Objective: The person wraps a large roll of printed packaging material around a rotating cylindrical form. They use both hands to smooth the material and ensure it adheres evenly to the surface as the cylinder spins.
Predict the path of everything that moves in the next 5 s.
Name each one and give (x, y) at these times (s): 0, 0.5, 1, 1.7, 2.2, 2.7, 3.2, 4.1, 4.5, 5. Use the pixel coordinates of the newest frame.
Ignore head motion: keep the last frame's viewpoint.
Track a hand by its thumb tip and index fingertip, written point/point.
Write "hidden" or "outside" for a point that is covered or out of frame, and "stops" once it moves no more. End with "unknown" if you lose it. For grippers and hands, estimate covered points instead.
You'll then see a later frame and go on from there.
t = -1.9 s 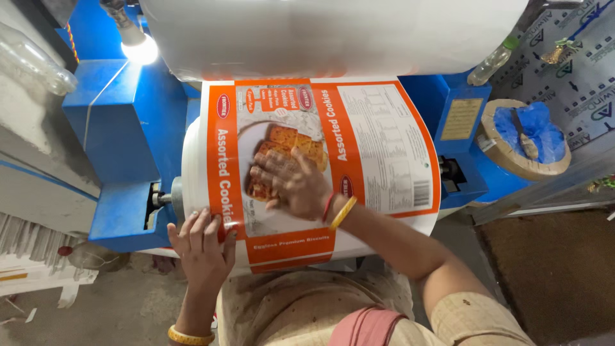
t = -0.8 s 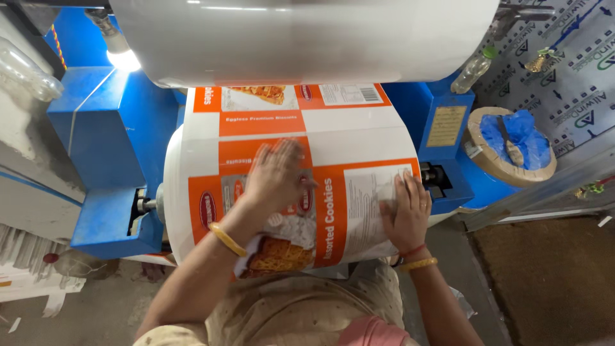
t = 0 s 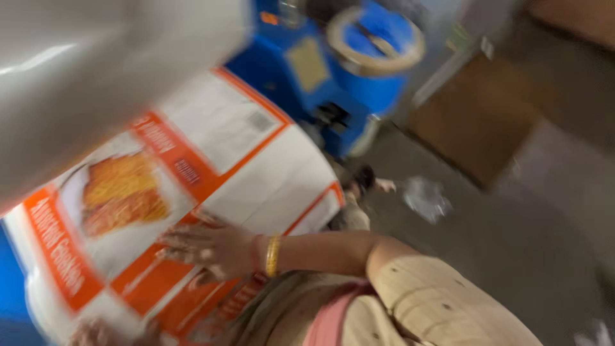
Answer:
roll of orange and white printed cookie packaging: (178, 216) (172, 205) (240, 203) (238, 192) (237, 194) (234, 201) (230, 190) (229, 192) (231, 196) (238, 194)
left hand: (168, 288)/(113, 275) (217, 291)/(189, 262) (234, 222)/(208, 191) (197, 272)/(159, 258) (211, 291)/(198, 278) (275, 226)/(255, 192) (175, 251)/(134, 233) (201, 271)/(184, 262) (274, 228)/(260, 199) (179, 240)/(133, 221)
right hand: (191, 288)/(162, 250) (219, 217)/(210, 176) (318, 236)/(320, 208) (272, 177)/(275, 140) (299, 144)/(304, 115) (324, 194)/(332, 161) (330, 199)/(335, 173) (299, 134)/(301, 107) (321, 178)/(323, 149) (340, 204)/(345, 178)

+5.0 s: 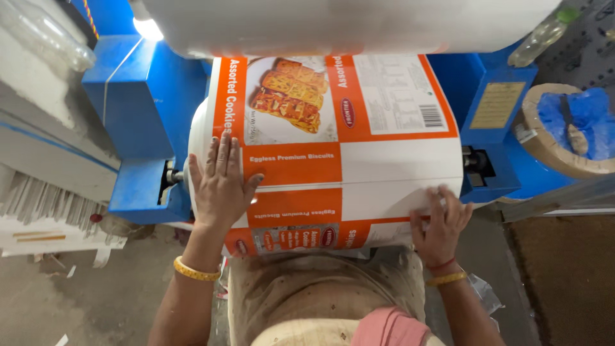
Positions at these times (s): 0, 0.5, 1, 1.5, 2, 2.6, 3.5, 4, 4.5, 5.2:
roll of orange and white printed cookie packaging: (325, 159) (324, 156) (320, 156) (321, 155) (325, 159) (322, 155) (315, 155) (320, 156) (311, 156) (312, 157)
left hand: (260, 174)/(232, 140) (263, 225)/(237, 198) (266, 216)/(244, 187) (372, 192)/(366, 142) (245, 156)/(214, 127) (241, 210)/(217, 192) (314, 168)/(301, 126) (259, 183)/(237, 156) (242, 221)/(233, 207) (338, 179)/(327, 135)
right hand: (412, 212)/(430, 191) (319, 203)/(320, 169) (411, 152)/(428, 128) (408, 205)/(429, 181) (414, 194)/(436, 168) (300, 211)/(298, 173) (400, 220)/(417, 197) (336, 206)/(338, 176) (383, 142)/(393, 117) (398, 214)/(413, 192)

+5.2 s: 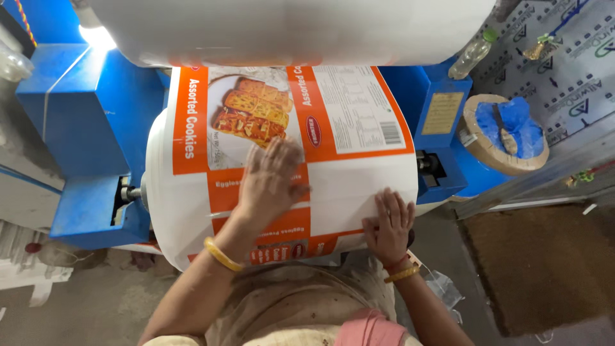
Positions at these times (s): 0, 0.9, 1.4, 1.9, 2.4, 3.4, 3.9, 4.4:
left hand: (308, 188)/(295, 146) (204, 226)/(189, 213) (265, 228)/(259, 207) (303, 180)/(283, 140) (220, 215)/(181, 182) (305, 249)/(307, 221) (231, 157)/(206, 123) (208, 201)/(177, 168)
right hand: (366, 219)/(378, 196) (267, 232)/(259, 201) (350, 154)/(358, 126) (357, 207)/(372, 178) (329, 200)/(339, 166) (363, 181)/(377, 154) (366, 219)/(379, 197) (349, 172)/(359, 142)

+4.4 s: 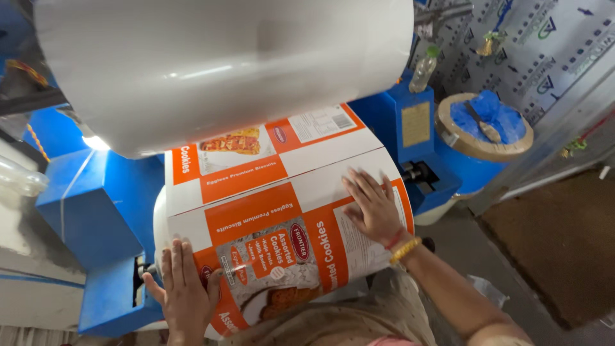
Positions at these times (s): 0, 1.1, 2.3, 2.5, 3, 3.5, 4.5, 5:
left hand: (218, 270)/(184, 245) (327, 257)/(316, 214) (242, 314)/(223, 299) (295, 304)/(280, 279) (283, 241)/(253, 206) (240, 283)/(203, 261) (316, 217)/(297, 181) (207, 256)/(178, 230)
right hand: (343, 209)/(344, 180) (364, 268)/(371, 243) (336, 185)/(339, 160) (348, 198)/(352, 171) (365, 247)/(373, 218) (344, 219)/(348, 190) (359, 243)/(362, 219) (328, 255)/(326, 225)

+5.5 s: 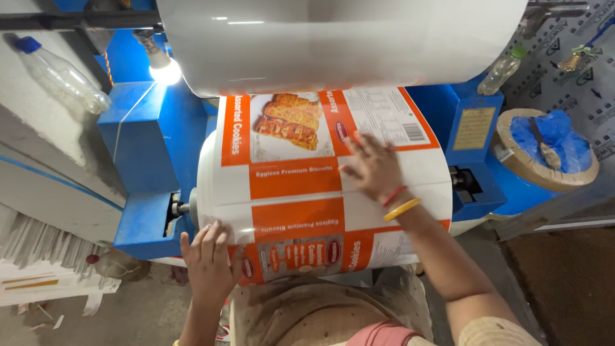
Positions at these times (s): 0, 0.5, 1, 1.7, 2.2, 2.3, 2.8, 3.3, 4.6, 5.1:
roll of orange and white printed cookie packaging: (324, 187) (317, 189) (313, 188) (321, 185) (319, 192) (318, 191) (313, 188) (317, 188) (311, 191) (321, 190)
left hand: (241, 245)/(226, 231) (320, 254)/(315, 228) (310, 192)/(300, 158) (258, 244)/(244, 224) (285, 255)/(278, 235) (315, 254)/(308, 230) (317, 200)/(302, 164) (246, 226)/(229, 204) (306, 193)/(296, 162) (259, 215)/(240, 188)
right hand: (342, 168)/(349, 137) (394, 196)/(406, 169) (397, 243)/(409, 220) (303, 222)/(300, 188) (379, 177)/(392, 152) (379, 188)/(393, 161) (384, 236)/(397, 209) (370, 234)/(376, 209) (384, 245)/(392, 221) (368, 230)/(374, 196)

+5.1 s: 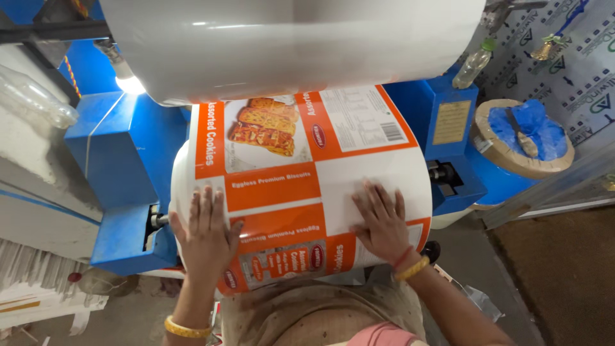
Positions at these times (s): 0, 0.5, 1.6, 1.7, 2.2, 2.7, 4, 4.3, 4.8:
left hand: (239, 219)/(217, 193) (251, 268)/(231, 247) (231, 214)/(215, 189) (233, 227)/(215, 204) (232, 250)/(223, 235) (324, 243)/(323, 215) (257, 273)/(239, 252) (314, 259)/(307, 233) (290, 196)/(265, 163)
right hand: (350, 227)/(354, 193) (363, 182)/(370, 155) (356, 250)/(357, 224) (347, 231)/(347, 202) (350, 164)/(357, 135) (355, 212)/(369, 180) (365, 178)/(372, 152) (365, 207)/(376, 178) (368, 250)/(376, 228)

